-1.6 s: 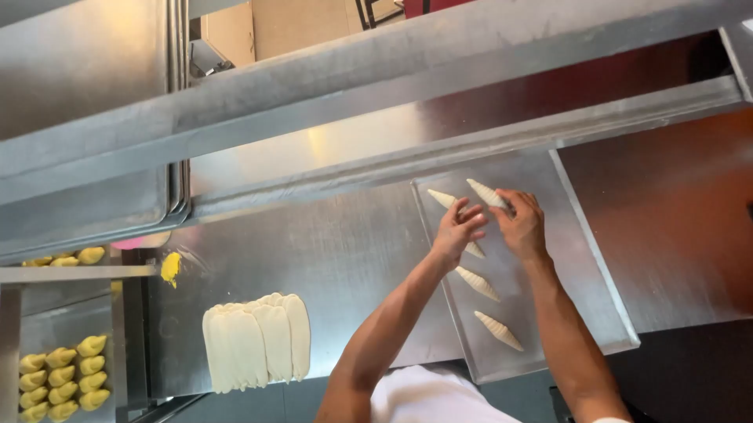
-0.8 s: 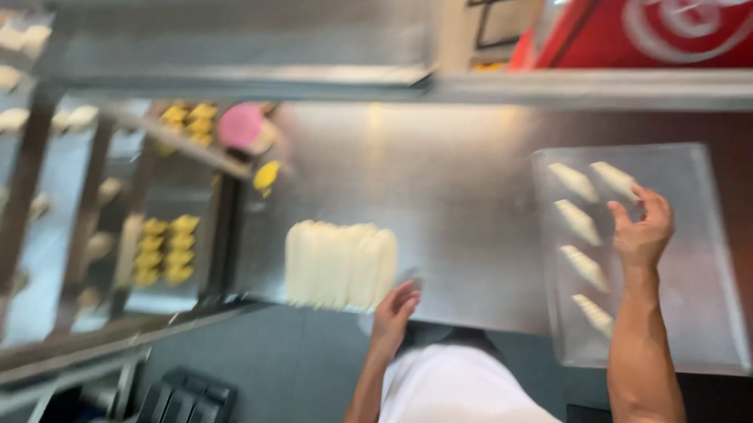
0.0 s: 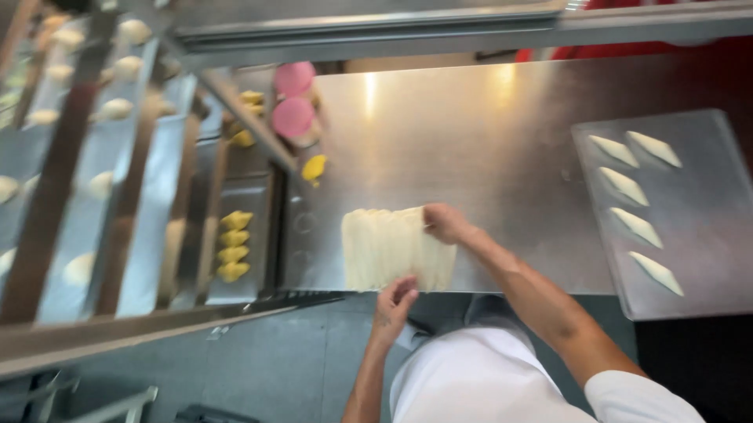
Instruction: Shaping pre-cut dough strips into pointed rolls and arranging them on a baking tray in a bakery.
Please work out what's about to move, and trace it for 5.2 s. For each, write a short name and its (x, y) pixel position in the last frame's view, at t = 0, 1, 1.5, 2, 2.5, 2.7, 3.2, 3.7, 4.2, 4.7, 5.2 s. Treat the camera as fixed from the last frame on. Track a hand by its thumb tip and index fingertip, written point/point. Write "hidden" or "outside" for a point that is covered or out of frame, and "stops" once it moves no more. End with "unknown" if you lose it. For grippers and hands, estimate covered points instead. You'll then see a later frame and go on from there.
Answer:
pale dough piece: (440, 250) (524, 221) (529, 228) (527, 227) (526, 229) (525, 222) (533, 242) (530, 255) (528, 236) (532, 255) (521, 218)
left hand: (416, 291)/(415, 280) (541, 245)/(542, 250) (545, 250)/(550, 251) (546, 261)/(551, 262) (544, 254)/(548, 256) (551, 265)/(552, 265) (551, 256)/(555, 258) (552, 288)/(554, 287) (543, 253)/(546, 253) (548, 293)/(553, 293) (531, 237)/(535, 240)
right hand: (425, 229)/(425, 222) (499, 171)/(503, 166) (513, 174)/(517, 186) (494, 165)/(502, 151) (491, 174)/(498, 156) (492, 154)/(501, 140) (496, 191)/(503, 172) (534, 250)/(525, 232) (503, 186)/(507, 169) (533, 259)/(529, 237) (500, 184)/(500, 173)

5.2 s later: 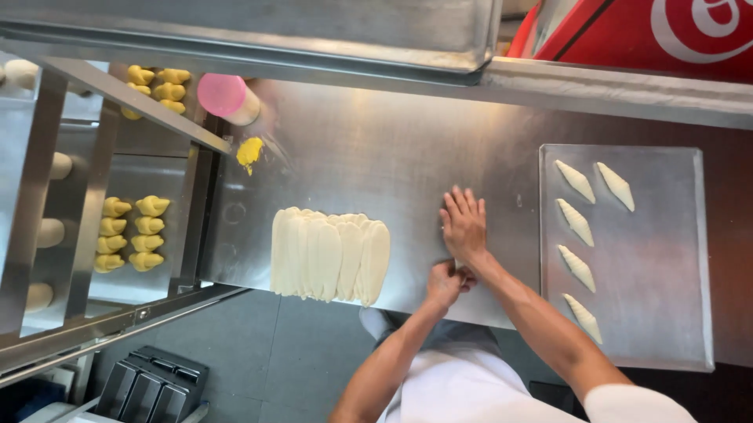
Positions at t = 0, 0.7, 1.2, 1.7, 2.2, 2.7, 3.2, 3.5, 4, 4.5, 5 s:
pale dough piece: (462, 244) (458, 263) (451, 232) (454, 257) (448, 225) (450, 257) (445, 218) (445, 256) (454, 232) (452, 210) (446, 245)
left hand: (467, 269)/(470, 272) (462, 295)/(465, 292) (458, 294)/(464, 297) (458, 288)/(464, 290) (457, 290)/(463, 294) (454, 281)/(461, 285) (455, 273)/(462, 276) (449, 295)/(454, 292) (458, 250)/(459, 248) (452, 259)/(452, 256) (453, 272)/(456, 268)
right hand: (443, 210)/(446, 196) (462, 266)/(455, 252) (429, 184)/(441, 171) (458, 260)/(451, 245) (429, 182)/(440, 171) (457, 266)/(449, 251) (437, 176)/(442, 171) (430, 254)/(440, 235) (457, 243)/(456, 229) (462, 167)/(465, 166) (438, 233)/(447, 214)

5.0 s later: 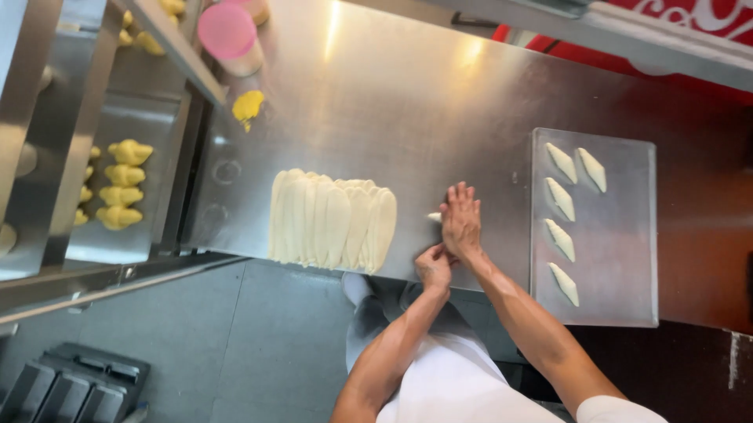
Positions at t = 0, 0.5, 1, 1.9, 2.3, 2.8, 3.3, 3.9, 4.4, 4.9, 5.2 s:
pale dough piece: (447, 219) (524, 235) (629, 233) (608, 276) (616, 270) (651, 177) (617, 163) (615, 159) (623, 158) (626, 166) (619, 158)
left hand: (450, 246)/(452, 243) (540, 243)/(533, 232) (666, 239)/(661, 221) (627, 291)/(630, 270) (651, 284)/(655, 266) (666, 187)/(650, 174) (588, 169)/(603, 162) (598, 154)/(587, 128) unknown
right hand: (443, 205)/(450, 187) (564, 247)/(552, 226) (649, 226)/(636, 237) (638, 272)/(636, 275) (642, 263)/(637, 262) (667, 193)/(675, 180) (628, 171)/(636, 157) (625, 167)/(634, 155) (622, 171)/(637, 156) (585, 173)/(596, 154) (615, 168)/(624, 155)

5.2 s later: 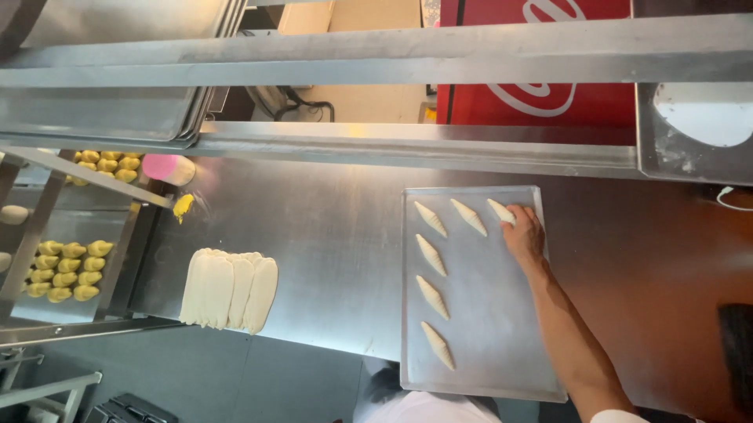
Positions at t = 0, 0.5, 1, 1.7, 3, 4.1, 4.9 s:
pale dough piece: (262, 294) (262, 294) (262, 294) (269, 312) (355, 280) (350, 271) (348, 281)
left hand: (348, 405)/(333, 395) (330, 405)/(320, 397) (220, 389)/(223, 382) (261, 328)/(266, 320) (344, 302)/(350, 303) (335, 308)/(341, 309) (337, 310)/(342, 312)
right hand: (503, 223)/(509, 209) (507, 225)/(516, 203) (275, 272)/(274, 258) (249, 309)/(246, 306) (345, 250)/(342, 251) (316, 185)/(335, 178) (311, 227)/(326, 210)

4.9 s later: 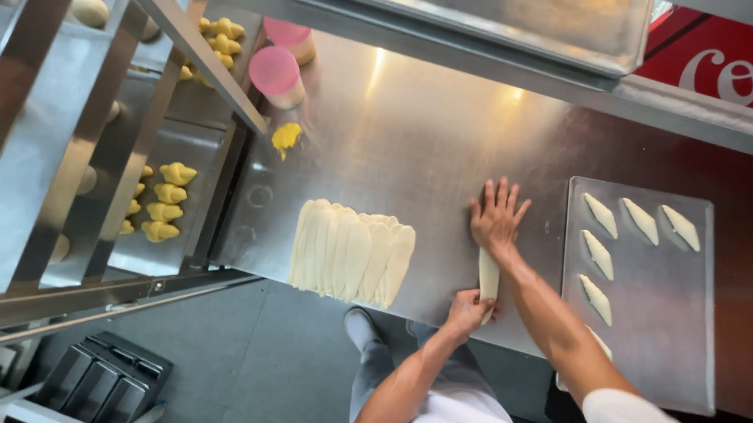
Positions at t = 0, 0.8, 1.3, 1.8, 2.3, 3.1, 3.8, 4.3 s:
pale dough piece: (488, 266) (491, 271) (482, 286) (485, 253) (484, 272) (486, 233) (481, 246) (481, 248)
left hand: (494, 301)/(498, 303) (501, 298)/(505, 300) (490, 344)/(491, 339) (496, 285)/(498, 288) (485, 338)/(489, 340) (490, 301)/(496, 303) (487, 278)/(492, 282) (481, 324)/(486, 325)
right hand: (472, 201)/(488, 184) (472, 210)/(484, 192) (468, 283)/(483, 262) (492, 236)/(492, 221) (465, 265)/(486, 242) (472, 173)/(486, 161) (487, 250)/(482, 232) (462, 228)/(478, 214)

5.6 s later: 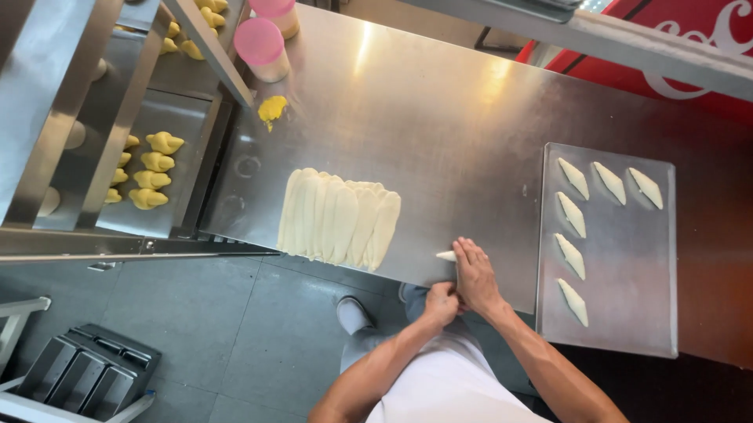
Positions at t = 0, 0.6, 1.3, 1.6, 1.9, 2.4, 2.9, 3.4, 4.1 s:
pale dough piece: (456, 256) (457, 211) (457, 256) (461, 224) (458, 215) (450, 233) (490, 256) (628, 247) (645, 222)
left hand: (457, 293)/(466, 295) (463, 255)/(469, 258) (457, 277)/(457, 275) (458, 244)/(457, 242) (459, 246)/(457, 243) (455, 262)/(457, 257) (500, 265)/(494, 258) (626, 258)/(616, 251) (542, 285)/(527, 277)
right hand: (456, 265)/(455, 245) (453, 181)/(456, 178) (464, 266)/(457, 249) (466, 232)/(466, 215) (464, 177)/(464, 173) (447, 219)/(454, 206) (519, 264)/(501, 244) (632, 268)/(645, 250) (645, 233)/(653, 222)

